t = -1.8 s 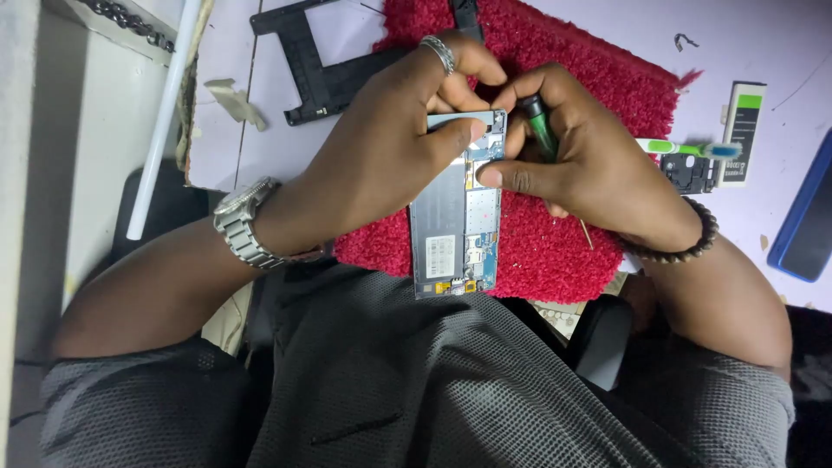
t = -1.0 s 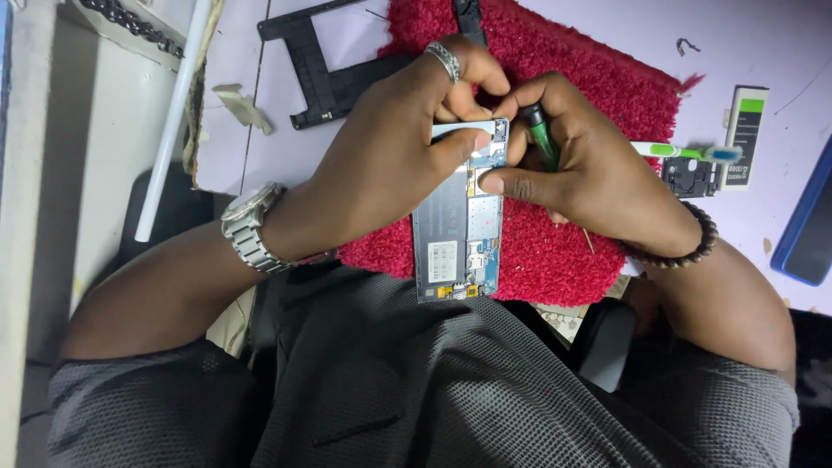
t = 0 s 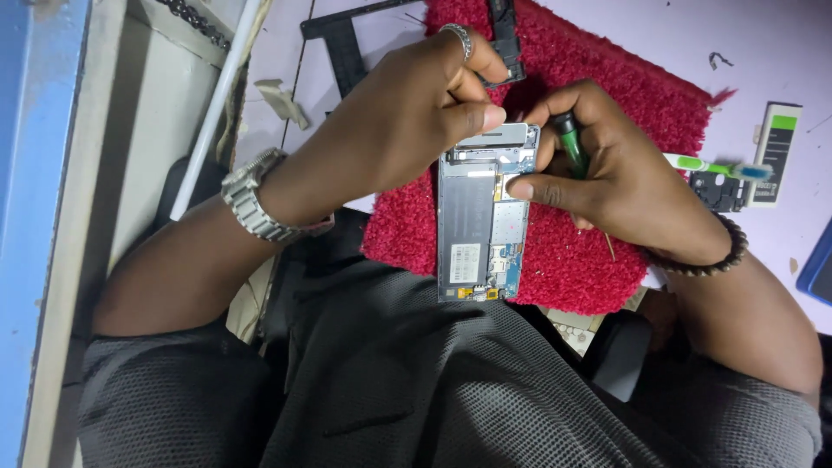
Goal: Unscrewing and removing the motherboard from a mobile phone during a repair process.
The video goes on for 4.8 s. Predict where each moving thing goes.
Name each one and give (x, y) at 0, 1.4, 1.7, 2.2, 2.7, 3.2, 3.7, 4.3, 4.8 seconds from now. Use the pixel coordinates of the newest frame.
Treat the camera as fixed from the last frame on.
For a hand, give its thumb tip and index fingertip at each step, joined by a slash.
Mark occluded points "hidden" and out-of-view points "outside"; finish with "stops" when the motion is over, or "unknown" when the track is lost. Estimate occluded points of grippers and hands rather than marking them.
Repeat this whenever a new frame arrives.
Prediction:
green screwdriver: (577, 160) (576, 160) (584, 155) (579, 157) (583, 160) (582, 157) (582, 158) (585, 155) (689, 138)
left hand: (502, 110)/(501, 81) (496, 94)/(503, 94) (500, 132)/(509, 142) (494, 145)/(506, 126) (496, 130)/(505, 94) (506, 162)/(508, 122) (516, 149)/(509, 116) (527, 133)/(527, 121) (511, 142)/(537, 112)
right hand: (518, 191)/(527, 126) (519, 191)/(526, 127) (523, 185)/(540, 120) (520, 189)/(531, 122) (522, 189)/(533, 121) (522, 188)/(532, 121) (522, 191)/(535, 123) (526, 179)/(538, 122) (767, 178)/(831, 124)

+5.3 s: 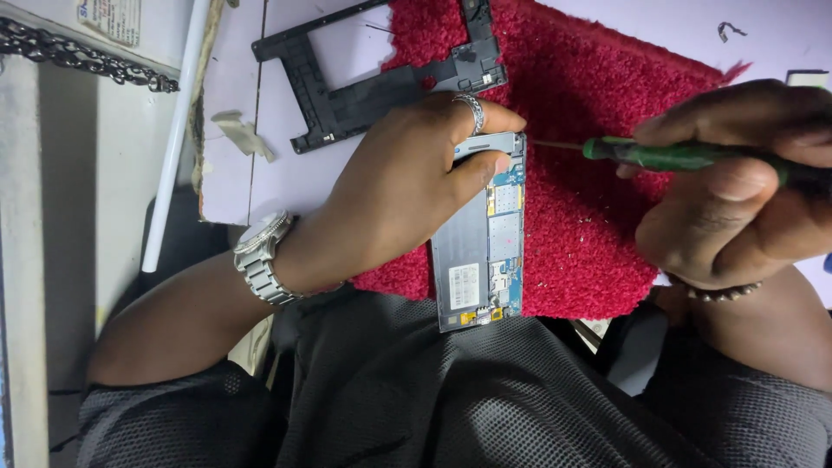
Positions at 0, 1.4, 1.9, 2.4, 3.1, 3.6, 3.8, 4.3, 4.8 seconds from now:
green screwdriver: (670, 156) (648, 150) (627, 156) (640, 133) (648, 120) (638, 129) (638, 137) (639, 143) (639, 144)
left hand: (499, 156)/(519, 121) (498, 150)/(515, 123) (499, 153)/(515, 126) (499, 153)/(516, 127) (497, 155)/(518, 116) (499, 154)/(513, 118) (498, 154)/(510, 116) (498, 156)/(513, 119) (509, 136)/(528, 126)
right hand: (739, 174)/(779, 121) (687, 149)/(712, 98) (636, 159)/(657, 139) (593, 181)/(694, 95) (606, 136)/(587, 107) (598, 155)/(679, 104) (644, 141)/(701, 106) (661, 144)/(680, 134) (656, 143)/(667, 151)

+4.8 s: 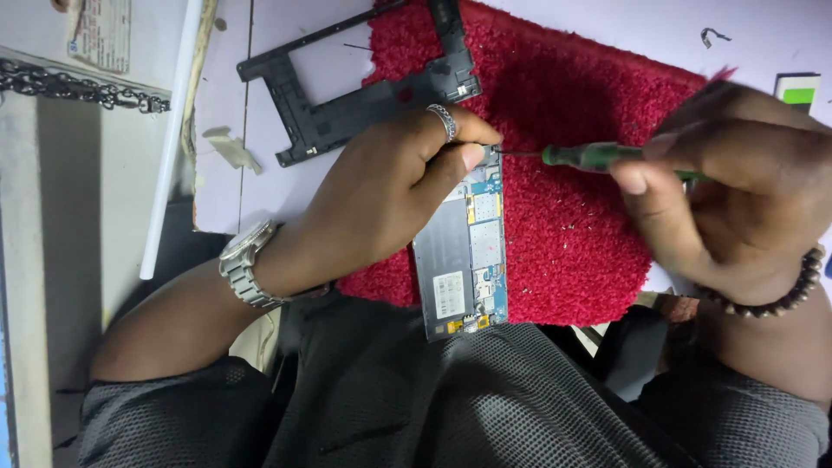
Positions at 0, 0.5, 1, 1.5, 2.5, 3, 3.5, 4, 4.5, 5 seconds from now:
green screwdriver: (606, 159) (619, 153) (664, 141) (678, 139) (645, 152) (636, 167) (631, 166) (631, 166) (629, 172) (615, 177)
left hand: (476, 153)/(499, 142) (468, 156)/(490, 134) (479, 176)/(478, 157) (474, 170)/(473, 173) (484, 198)/(478, 165) (487, 172)/(428, 207) (485, 187)/(473, 181) (485, 177)/(457, 197) (484, 192)/(473, 174) (484, 187)/(472, 186)
right hand: (621, 159)/(634, 165) (651, 142)/(688, 138) (721, 123)/(747, 125) (735, 116)/(762, 105) (678, 125)/(690, 138) (666, 154)/(682, 160) (663, 150)/(674, 161) (660, 153)/(673, 156) (659, 157)/(672, 167) (634, 169)/(647, 187)

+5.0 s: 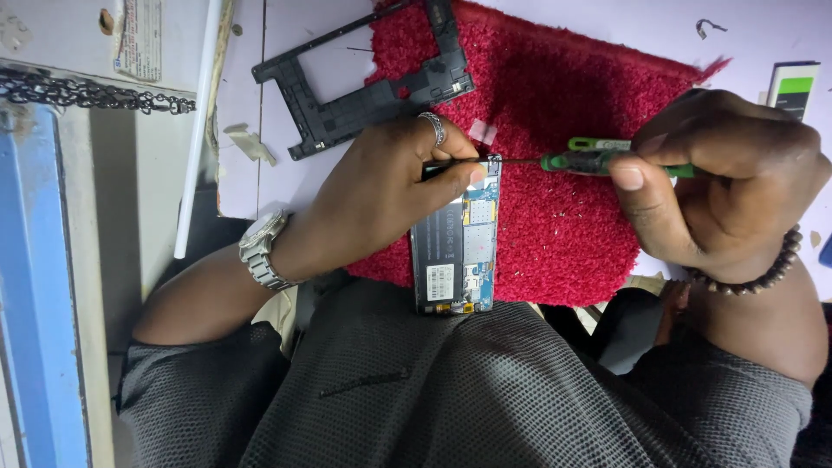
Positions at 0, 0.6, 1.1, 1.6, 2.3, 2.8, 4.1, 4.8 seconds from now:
green screwdriver: (598, 164) (591, 167) (592, 171) (604, 169) (614, 173) (611, 175) (598, 162) (582, 168)
left hand: (478, 172)/(468, 172) (476, 173)/(469, 171) (478, 175)/(468, 169) (485, 181)/(484, 138) (479, 173)/(496, 160) (484, 171)/(498, 159) (481, 179)/(481, 148) (482, 176)/(483, 145)
right hand: (613, 156)/(629, 173) (610, 167)/(630, 173) (607, 170)/(628, 180) (632, 164)/(639, 178) (649, 170)/(661, 178) (643, 168)/(646, 181) (620, 156)/(638, 162) (585, 171)/(623, 180)

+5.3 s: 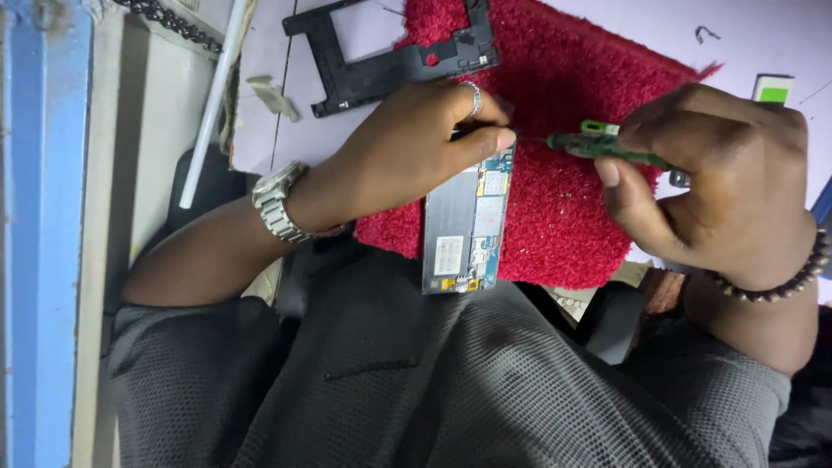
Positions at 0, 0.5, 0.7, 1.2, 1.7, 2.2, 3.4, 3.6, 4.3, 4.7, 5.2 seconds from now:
green screwdriver: (598, 147) (598, 151) (592, 145) (583, 129) (580, 135) (578, 131) (564, 135) (569, 138) (559, 154) (571, 138) (555, 156)
left hand: (510, 139)/(510, 123) (491, 145)/(496, 148) (488, 144)/(483, 149) (493, 141)/(475, 156) (495, 140)/(472, 161) (494, 141)/(499, 150) (491, 137)/(500, 139) (493, 142)/(500, 136) (496, 143)/(511, 142) (494, 143)/(487, 149) (495, 140)/(517, 129)
right hand: (602, 162)/(617, 147) (608, 169)/(633, 147) (603, 156)/(585, 140) (592, 141)/(576, 118) (576, 149)/(567, 113) (530, 167)/(542, 90) (533, 172)/(554, 120) (564, 161)/(540, 132) (513, 185)/(571, 137) (543, 187)/(588, 165) (555, 186)/(538, 141)

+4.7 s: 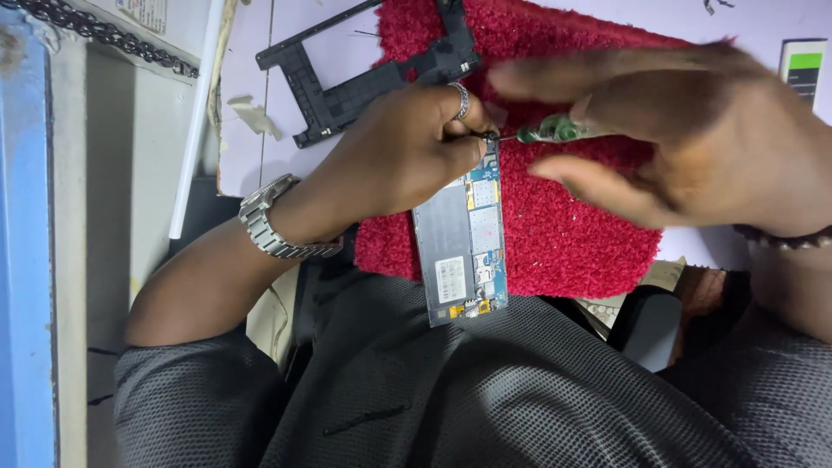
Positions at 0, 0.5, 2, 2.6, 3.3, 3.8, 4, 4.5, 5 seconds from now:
opened mobile phone: (458, 230) (456, 230) (488, 173) (490, 165) (511, 171) (496, 177) (490, 179) (497, 169) (505, 166)
green screwdriver: (559, 129) (546, 151) (559, 173) (557, 168) (573, 178) (561, 180) (557, 182) (565, 176) (566, 171)
left hand: (482, 146)/(476, 154) (482, 143)/(506, 130) (468, 84)/(474, 134) (482, 118)/(482, 67) (498, 110)/(494, 59) (476, 90)/(484, 104) (470, 84)/(436, 151) (479, 102)/(494, 70) (510, 145)/(497, 131)
right hand: (535, 185)/(582, 157) (551, 184)/(525, 136) (507, 199)/(503, 167) (505, 198)/(502, 152) (514, 203)/(522, 176) (510, 208)/(505, 171) (507, 211)/(501, 177) (516, 199)/(515, 170) (519, 192)/(518, 167)

